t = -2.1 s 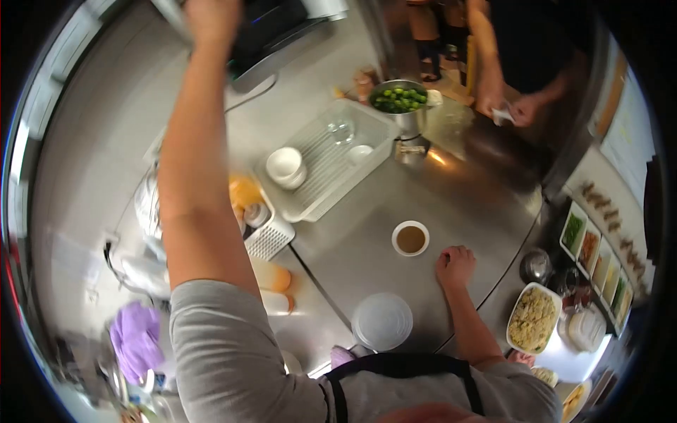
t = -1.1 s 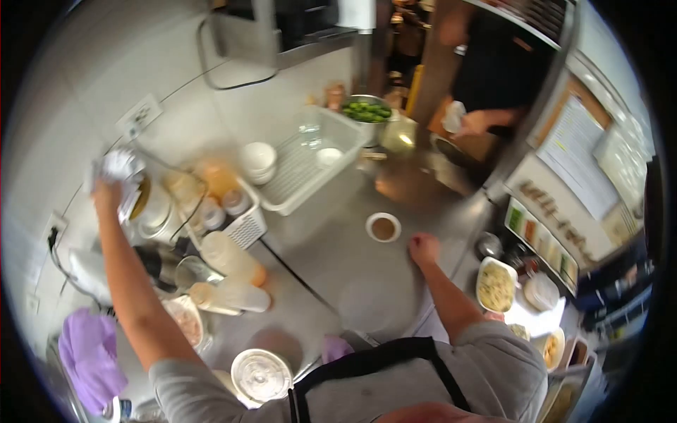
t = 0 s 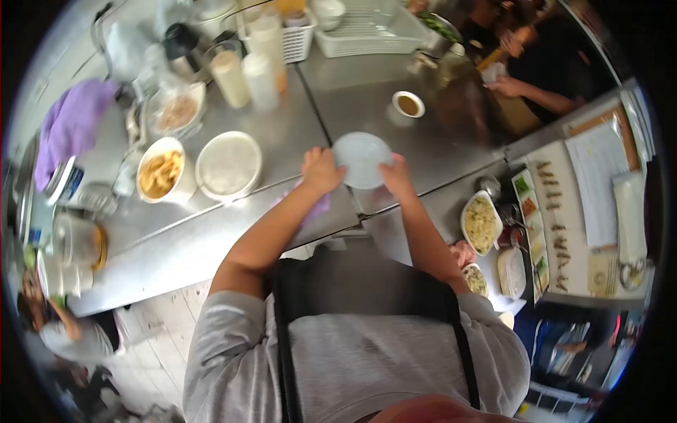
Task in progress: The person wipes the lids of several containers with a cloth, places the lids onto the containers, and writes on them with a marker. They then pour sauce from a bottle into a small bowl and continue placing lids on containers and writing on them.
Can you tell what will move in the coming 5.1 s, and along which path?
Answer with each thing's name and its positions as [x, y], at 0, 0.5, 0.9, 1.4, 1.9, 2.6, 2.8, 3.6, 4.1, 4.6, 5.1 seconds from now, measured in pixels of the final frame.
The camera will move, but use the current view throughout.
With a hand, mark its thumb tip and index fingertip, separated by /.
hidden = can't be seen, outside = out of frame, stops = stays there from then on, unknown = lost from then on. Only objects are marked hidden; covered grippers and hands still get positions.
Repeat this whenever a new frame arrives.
clear plastic lid: [362, 160] [237, 167] [126, 233] [119, 233] [119, 234] [120, 238] [120, 238] [127, 241] [108, 245] [92, 254] [133, 229]
clear plastic lid: hidden hidden hidden hidden hidden hidden hidden hidden hidden [125, 229] [157, 267]
left hand: [344, 168]/[329, 154] [161, 209]/[172, 194] [85, 259]/[93, 251] [83, 258]/[88, 251] [82, 256]/[91, 248] [83, 256]/[89, 253] [82, 257]/[87, 255] [95, 258]/[98, 263] [101, 265]/[101, 271] [81, 279]/[83, 282] [120, 267]/[125, 264]
right hand: [379, 165]/[391, 156] [253, 167]/[259, 141] [127, 235]/[131, 219] [120, 232]/[124, 217] [119, 234]/[123, 221] [122, 233]/[124, 220] [122, 234]/[125, 222] [125, 239]/[130, 230] [103, 269]/[106, 263] [135, 225]/[140, 226] [167, 267]/[172, 258]

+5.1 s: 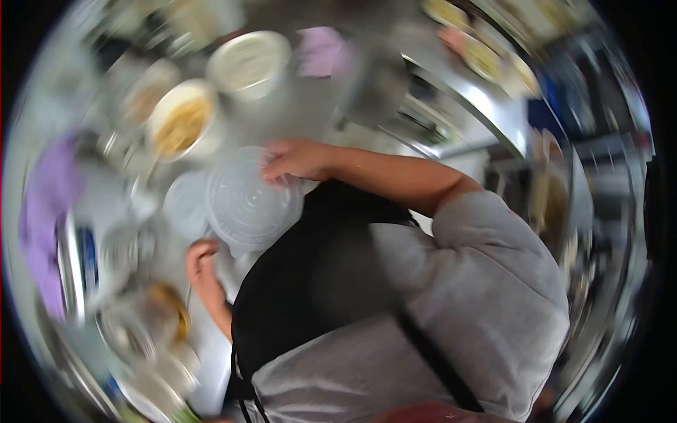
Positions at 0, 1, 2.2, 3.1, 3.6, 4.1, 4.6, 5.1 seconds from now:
clear plastic lid: [190, 206] [271, 152] [238, 257] [190, 145] [185, 141] [184, 147] [192, 140] [335, 56]
left hand: [210, 254]/[212, 247] [237, 197]/[232, 203] [214, 246]/[201, 251] [173, 195]/[173, 163] [213, 185]/[200, 165] [218, 180]/[198, 165] [219, 186]/[210, 184] [343, 92]/[340, 97]
right hand: [268, 179]/[263, 172] [458, 129]/[460, 129] [253, 236]/[245, 232] [204, 96]/[202, 102] [206, 107]/[197, 118] [205, 115]/[194, 128] [218, 115]/[218, 122] [356, 61]/[349, 70]

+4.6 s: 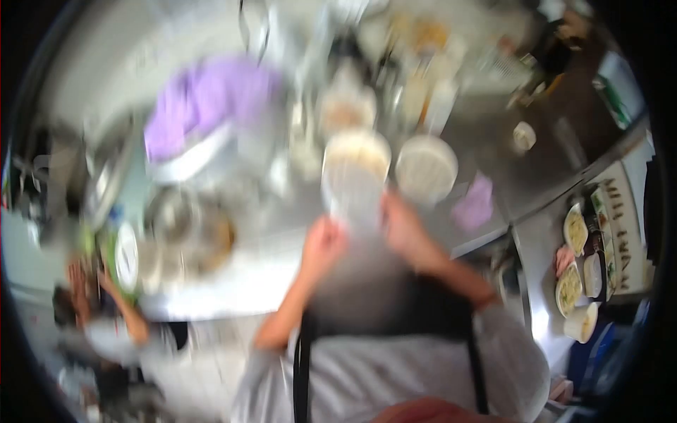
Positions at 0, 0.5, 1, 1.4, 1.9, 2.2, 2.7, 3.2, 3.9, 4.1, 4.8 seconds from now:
clear plastic lid: [354, 196] [473, 228] [511, 293] [511, 292] [511, 292] [515, 298] [496, 302] [513, 309] [503, 368] [486, 374] [393, 199]
left hand: [344, 238]/[341, 233] [456, 257]/[452, 259] [517, 311]/[512, 312] [518, 313]/[511, 315] [510, 311]/[506, 311] [508, 311]/[506, 311] [487, 303]/[484, 305] [507, 307]/[505, 303] [499, 363]/[498, 360] [478, 373]/[476, 371] [324, 184]/[316, 174]
right hand: [381, 196]/[377, 200] [482, 239]/[473, 240] [515, 314]/[513, 311] [507, 319]/[505, 316] [511, 314]/[509, 313] [505, 308]/[505, 307] [510, 326]/[513, 326] [484, 350]/[489, 349] [479, 391]/[474, 382] [506, 371]/[498, 363] [419, 182]/[414, 183]

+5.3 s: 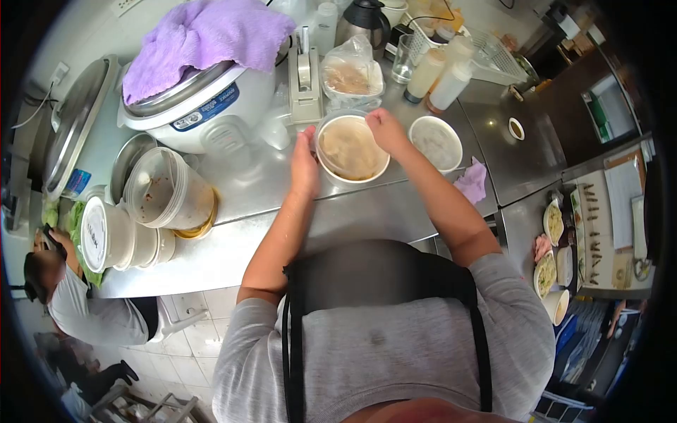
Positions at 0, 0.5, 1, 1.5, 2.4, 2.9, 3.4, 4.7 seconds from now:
clear plastic lid: [350, 146] [354, 159] [357, 185] [360, 199] [371, 208] stops
white paper tub of yellow food: [352, 149] [354, 161] [356, 187] [360, 202] [369, 210] stops
left hand: [310, 135]/[313, 128] [333, 160]/[318, 140] [330, 159]/[332, 158] [344, 169]/[347, 167] [354, 178]/[350, 175] [358, 172]/[353, 169] [360, 173]/[356, 173] [354, 178]/[355, 175]
right hand: [369, 116]/[370, 118] [375, 135]/[376, 131] [359, 148]/[360, 148] [362, 165]/[361, 161] [375, 178]/[381, 173] [377, 171]/[380, 167] [372, 174]/[385, 172] [372, 174]/[378, 172]

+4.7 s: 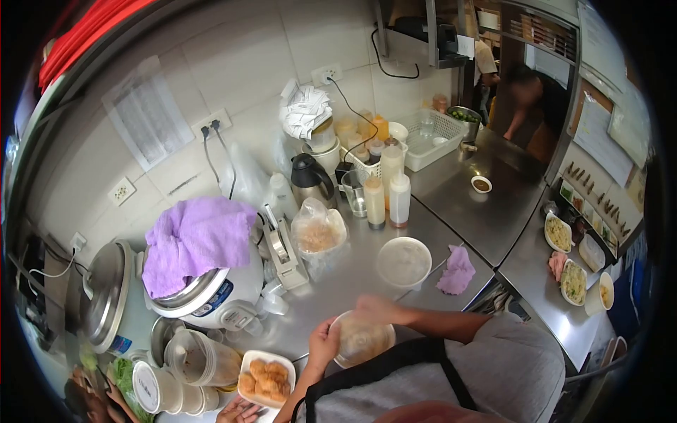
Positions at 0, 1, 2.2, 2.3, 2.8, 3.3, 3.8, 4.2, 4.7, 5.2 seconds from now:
clear plastic lid: [363, 337] [358, 336] [365, 346] [364, 338] [355, 296] stops
white paper tub of yellow food: [363, 339] [361, 338] [365, 349] [364, 341] [356, 301] stops
square white dish of fried food: [266, 379] [266, 379] [289, 292] [320, 250] [487, 165] [509, 163] stops
small white sauce dish: hidden hidden hidden hidden [444, 138] [444, 138] [439, 142] [469, 121] [486, 159] [486, 159]
wooden clothespins: hidden hidden hidden hidden [469, 146] [469, 146] [469, 146] [469, 146] [461, 148] [432, 182]
left hand: [338, 325]/[340, 321] [335, 323]/[337, 321] [338, 335]/[340, 328] [335, 327]/[336, 321] [324, 312]/[321, 307] [321, 316]/[316, 312] [324, 313]/[318, 311] [322, 313]/[316, 312] [320, 309]/[312, 308] [318, 305]/[309, 306]
right hand: [353, 315]/[359, 311] [349, 310]/[348, 309] [323, 290]/[310, 284] [354, 256]/[341, 249] [502, 176]/[498, 174] [512, 151]/[524, 156] [438, 141]/[439, 141] [469, 122]/[470, 122] [461, 139]/[466, 135] [430, 192]/[426, 185]

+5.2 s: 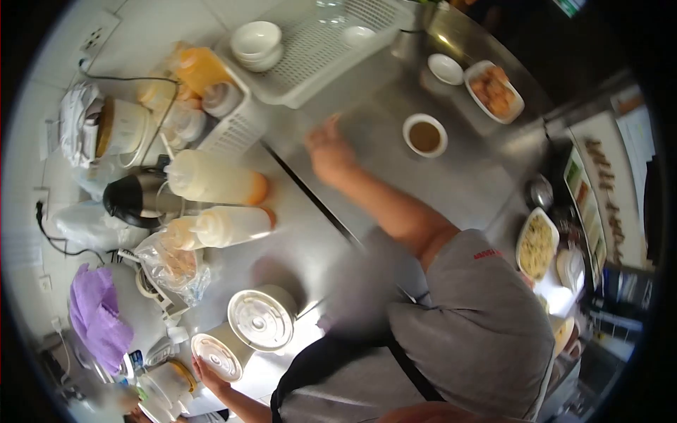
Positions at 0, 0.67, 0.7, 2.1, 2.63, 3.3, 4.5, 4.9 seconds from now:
orange sauce squeeze bottle: [200, 69] [200, 69] [200, 69] [421, 34] [415, 41] [432, 26] [435, 35] [426, 35]
wooden clothespins: [331, 121] hidden hidden [499, 222] stops
right hand: [323, 146]/[318, 132] [304, 127]/[311, 77] [263, 114]/[272, 62] [445, 39]/[422, 30] [434, 47]/[420, 36] [452, 39]/[434, 20] [453, 41]/[436, 26] [441, 34]/[425, 29]

